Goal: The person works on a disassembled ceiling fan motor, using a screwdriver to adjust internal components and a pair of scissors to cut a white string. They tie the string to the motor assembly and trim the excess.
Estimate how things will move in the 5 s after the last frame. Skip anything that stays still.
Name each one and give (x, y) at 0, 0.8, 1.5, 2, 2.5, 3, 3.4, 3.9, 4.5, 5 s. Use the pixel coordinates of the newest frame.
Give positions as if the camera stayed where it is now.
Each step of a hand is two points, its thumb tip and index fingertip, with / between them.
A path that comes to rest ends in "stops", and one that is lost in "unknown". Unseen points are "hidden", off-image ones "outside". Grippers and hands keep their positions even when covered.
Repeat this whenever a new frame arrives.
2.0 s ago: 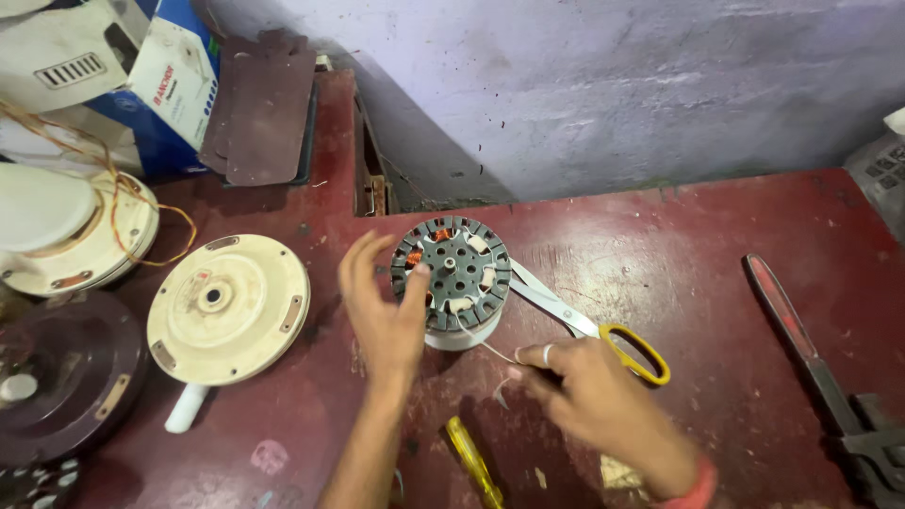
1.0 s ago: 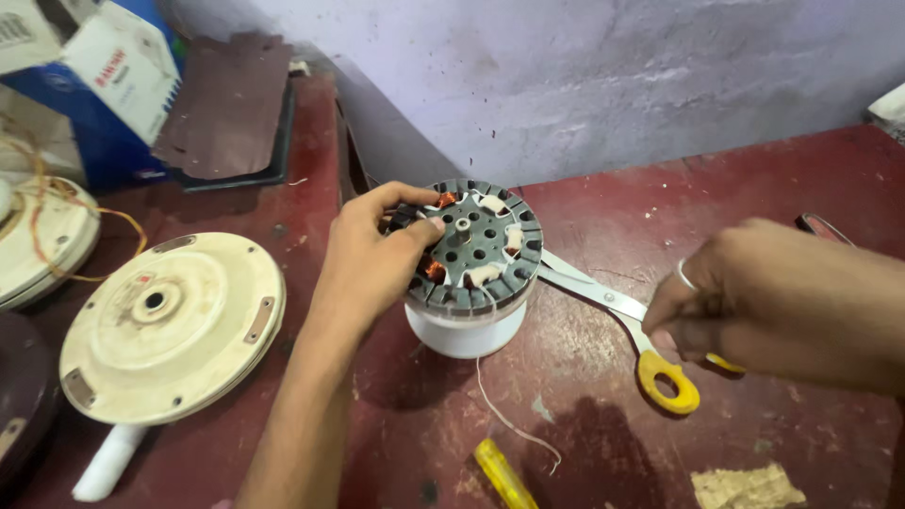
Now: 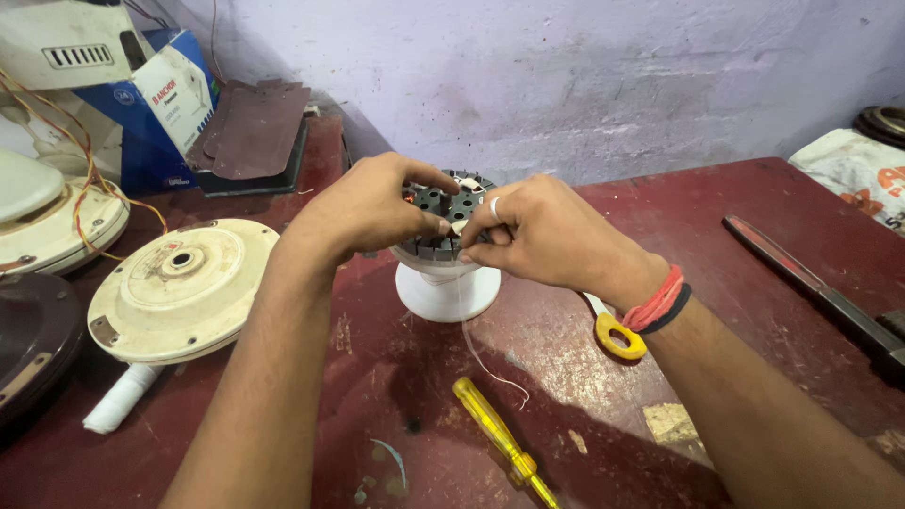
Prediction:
white string: (465, 318) (499, 176) (495, 244) (501, 205) (515, 200) (484, 238) (476, 245) (477, 238) (472, 241) (471, 243)
left hand: (441, 232)/(447, 188) (450, 251)/(461, 235) (476, 223)/(471, 213) (477, 278)/(473, 268) (465, 289)/(477, 246) (456, 221)/(465, 204) (442, 196)/(456, 204) (463, 199)/(458, 217) (406, 151)/(405, 149) (444, 171)/(444, 173)
right hand: (475, 262)/(464, 241) (523, 131)/(530, 131) (481, 223)/(475, 234) (535, 142)/(515, 135) (563, 120)/(570, 99) (493, 219)/(496, 234) (491, 180)/(488, 176) (494, 175)/(490, 174) (499, 187)/(494, 190) (503, 215)/(496, 209)

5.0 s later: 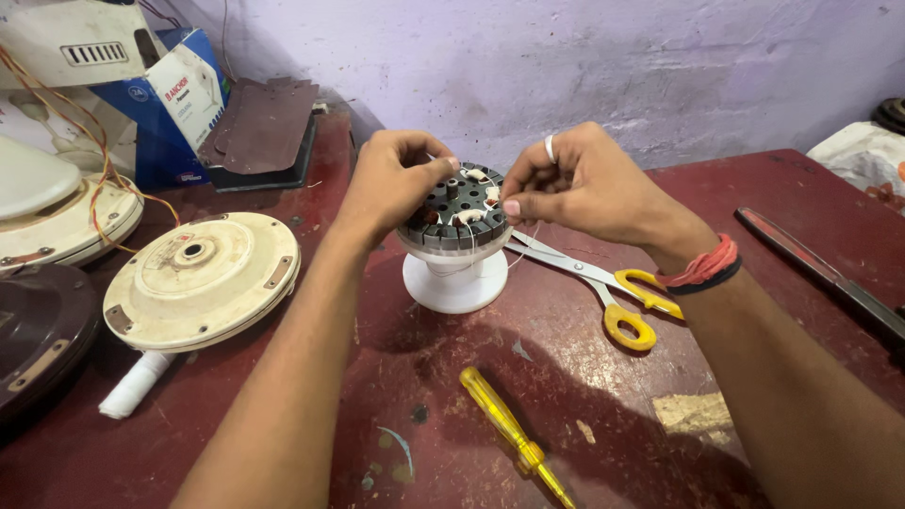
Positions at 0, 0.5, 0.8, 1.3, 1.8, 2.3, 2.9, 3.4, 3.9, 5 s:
white string: (478, 235) (479, 235) (481, 233) (479, 235) (477, 234) (477, 233) (475, 234) (472, 234) (474, 237) (463, 220)
left hand: (451, 164)/(451, 166) (459, 187)/(465, 189) (462, 191)/(466, 192) (461, 201)/(470, 197) (453, 208)/(471, 202) (450, 206)/(471, 201) (450, 206)/(472, 202) (450, 208)/(471, 202) (446, 209)/(457, 202) (403, 172)/(392, 156)
right hand: (510, 206)/(503, 201) (509, 208)/(503, 202) (517, 205)/(510, 203) (509, 207)/(503, 205) (498, 206)/(495, 204) (499, 208)/(497, 207) (497, 204)/(493, 203) (488, 206)/(482, 198) (482, 223)/(481, 216) (486, 235)/(459, 236)

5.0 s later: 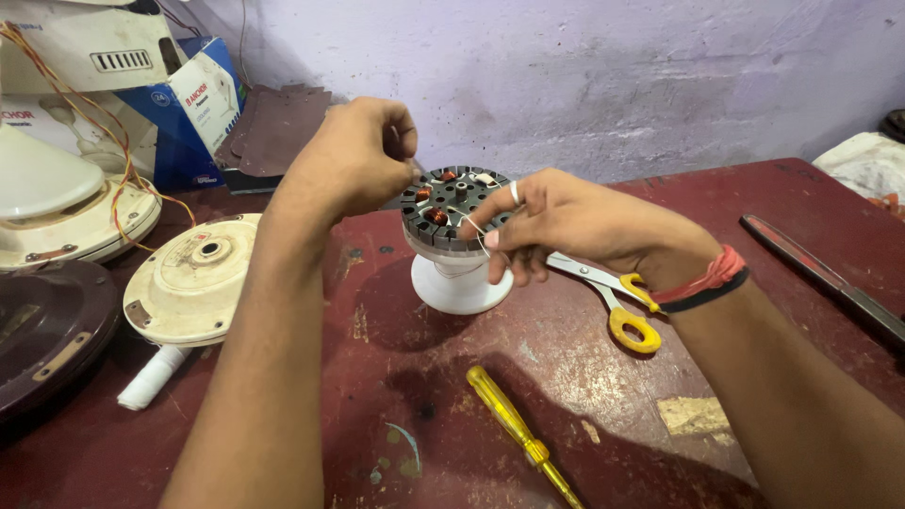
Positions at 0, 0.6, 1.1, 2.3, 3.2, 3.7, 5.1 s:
white string: (471, 223) (465, 222) (456, 239) (461, 276) (482, 278) (477, 287) (493, 257)
left hand: (413, 176)/(403, 160) (451, 198)/(444, 183) (447, 223)/(453, 226) (473, 214)/(474, 206) (463, 219)/(472, 209) (463, 218)/(475, 208) (460, 226)/(480, 213)
right hand: (494, 238)/(466, 239) (465, 229)/(459, 223) (464, 245)/(459, 231) (463, 365)/(467, 366) (512, 407)/(536, 408) (518, 452)/(531, 443) (545, 303)/(561, 314)

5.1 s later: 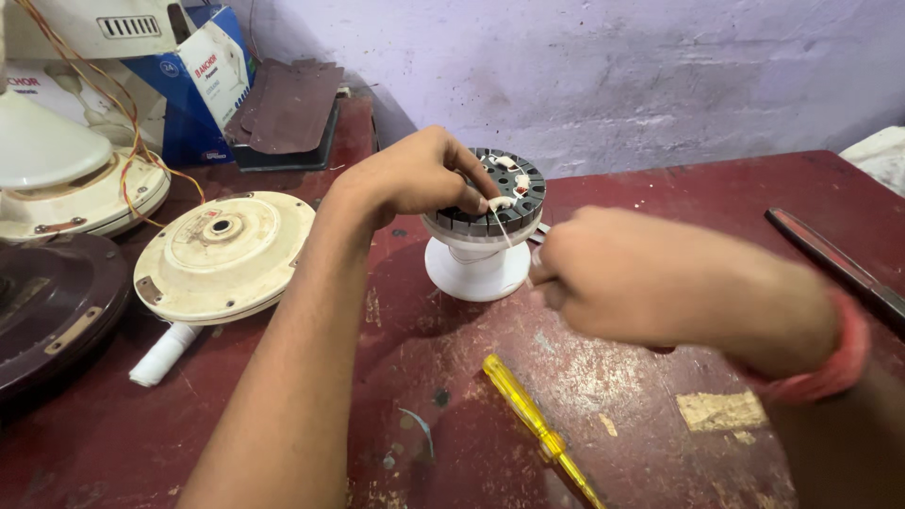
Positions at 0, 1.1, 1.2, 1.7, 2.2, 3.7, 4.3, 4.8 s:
white string: (509, 243) (497, 253) (498, 253) (506, 272) (500, 256) (501, 259) (502, 272) (503, 256)
left hand: (475, 211)/(496, 198) (490, 203)/(494, 183) (491, 198)/(494, 180) (483, 206)/(428, 173) (481, 203)/(506, 215) (492, 199)/(480, 220) (492, 200)/(481, 221) (488, 198)/(510, 211)
right hand: (562, 292)/(578, 304) (505, 304)/(519, 317) (511, 303)/(520, 317) (514, 294)/(499, 317) (513, 295)/(507, 312) (510, 306)/(521, 322) (510, 306)/(521, 328) (514, 300)/(525, 320)

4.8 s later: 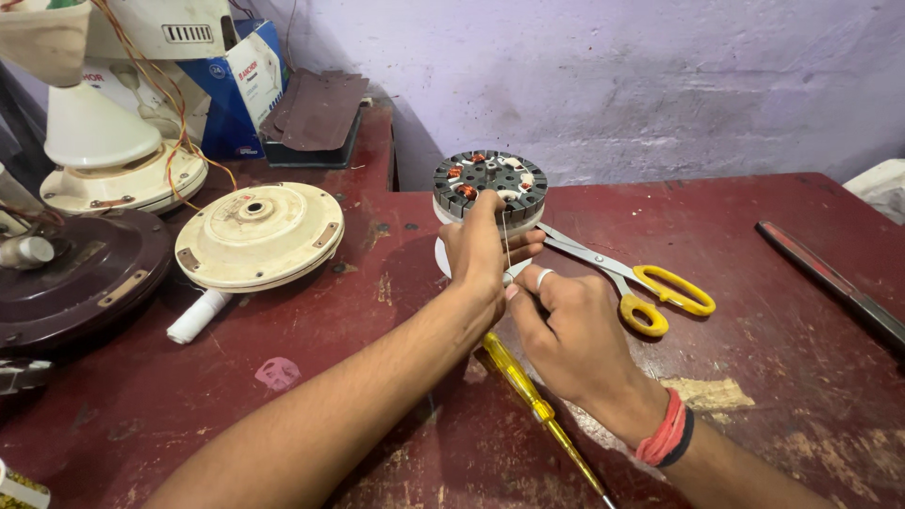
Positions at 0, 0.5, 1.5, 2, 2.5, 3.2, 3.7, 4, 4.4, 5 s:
white string: (506, 247) (504, 272) (587, 199) (520, 233) (512, 272) (516, 247) (506, 229) (505, 229) (507, 231) (502, 237)
yellow screwdriver: (537, 403) (537, 403) (537, 403) (526, 405) (517, 421) (523, 414) stops
left hand: (496, 198)/(515, 212) (497, 198)/(511, 213) (605, 201)/(601, 207) (528, 242)/(522, 245) (535, 264)/(529, 265) (529, 258)/(529, 264) (545, 253)/(554, 248) (544, 251)/(551, 251) (549, 254)/(557, 251) (549, 257)/(552, 260)
right hand: (515, 288)/(525, 308) (505, 292)/(512, 313) (625, 189)/(602, 193) (543, 247)/(533, 252) (561, 272)/(550, 273) (548, 264)/(547, 235) (559, 244)/(555, 240) (567, 251)/(562, 248) (582, 249)/(575, 251) (577, 260)/(565, 270)

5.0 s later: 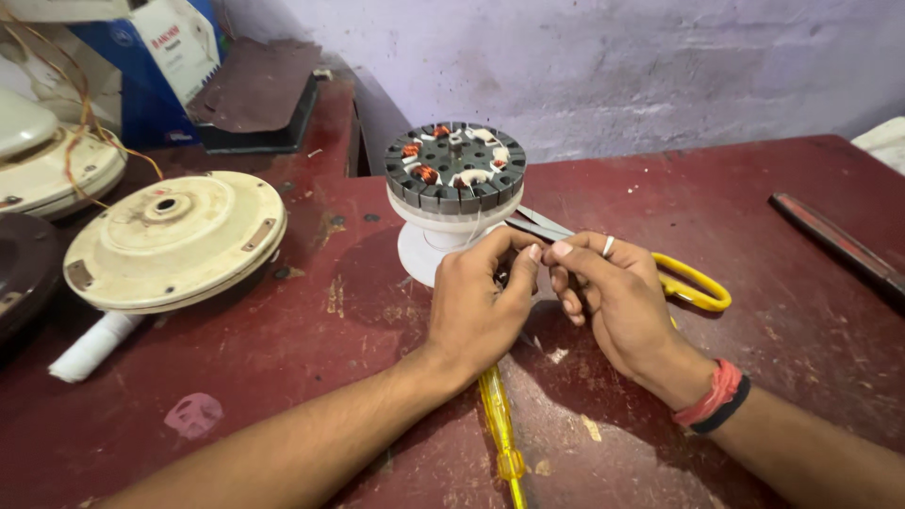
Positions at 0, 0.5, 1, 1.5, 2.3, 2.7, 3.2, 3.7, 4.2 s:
left hand: (533, 248)/(537, 250) (533, 258)/(536, 260) (532, 259)/(529, 268) (531, 249)/(529, 262) (532, 258)/(530, 271) (535, 258)/(530, 269) (535, 263)/(532, 275) (536, 264)/(531, 274) (540, 259)/(539, 265)
right hand: (566, 248)/(553, 261) (554, 257)/(547, 252) (547, 265)/(550, 260) (565, 260)/(554, 255) (553, 261)/(563, 257) (557, 261)/(551, 263) (553, 273)/(548, 263) (556, 267)/(550, 278) (559, 262)/(555, 249)

